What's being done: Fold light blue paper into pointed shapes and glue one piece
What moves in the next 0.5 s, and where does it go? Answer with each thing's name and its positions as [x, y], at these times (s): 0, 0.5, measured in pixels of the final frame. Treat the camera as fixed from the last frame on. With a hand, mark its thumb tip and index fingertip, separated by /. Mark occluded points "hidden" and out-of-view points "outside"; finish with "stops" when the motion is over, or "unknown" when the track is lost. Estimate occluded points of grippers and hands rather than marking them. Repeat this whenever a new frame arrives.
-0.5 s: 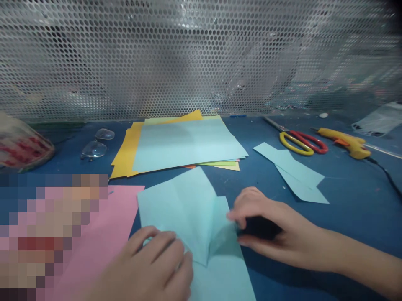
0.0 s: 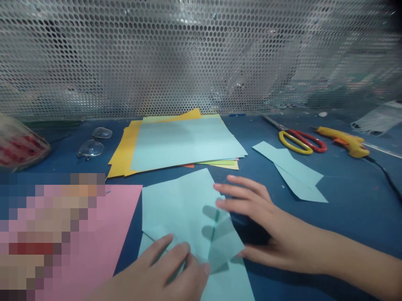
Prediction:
right hand: [233, 247]/[219, 213] [235, 259]/[236, 264]

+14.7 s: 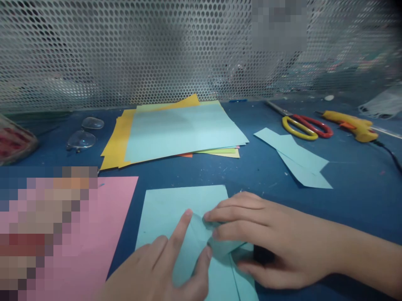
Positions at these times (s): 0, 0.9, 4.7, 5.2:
left hand: [173, 257]/[202, 253] [168, 259]/[203, 254] [197, 281]/[187, 217] unknown
right hand: [239, 262]/[217, 245] [253, 248]/[248, 261] [227, 237]/[188, 222] [224, 239]/[188, 224]

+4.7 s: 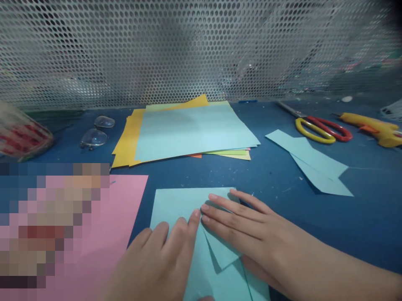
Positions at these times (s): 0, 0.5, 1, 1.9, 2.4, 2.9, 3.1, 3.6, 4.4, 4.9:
light blue folded paper sheet: [205, 246] [205, 245] [205, 245] [205, 244] [206, 244] [205, 245] [205, 246] [205, 248] [206, 246] [214, 246]
right hand: [240, 241]/[199, 223] [237, 243]/[200, 225] [241, 241]/[199, 226] [236, 249]/[203, 221] [233, 248]/[202, 230] [229, 254]/[201, 230] [228, 263]/[201, 230] [240, 263]/[209, 237] unknown

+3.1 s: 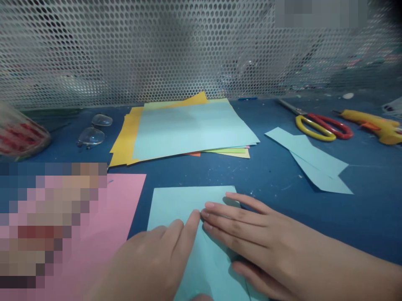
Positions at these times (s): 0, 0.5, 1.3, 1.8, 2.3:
light blue folded paper sheet: [203, 245] [203, 247] [204, 245] [212, 245] [209, 245]
left hand: [200, 287]/[197, 221] [200, 290]/[195, 219] [204, 274]/[214, 228] [176, 239]/[195, 243] [178, 264]/[186, 253]
right hand: [225, 263]/[198, 229] [237, 262]/[207, 236] unknown

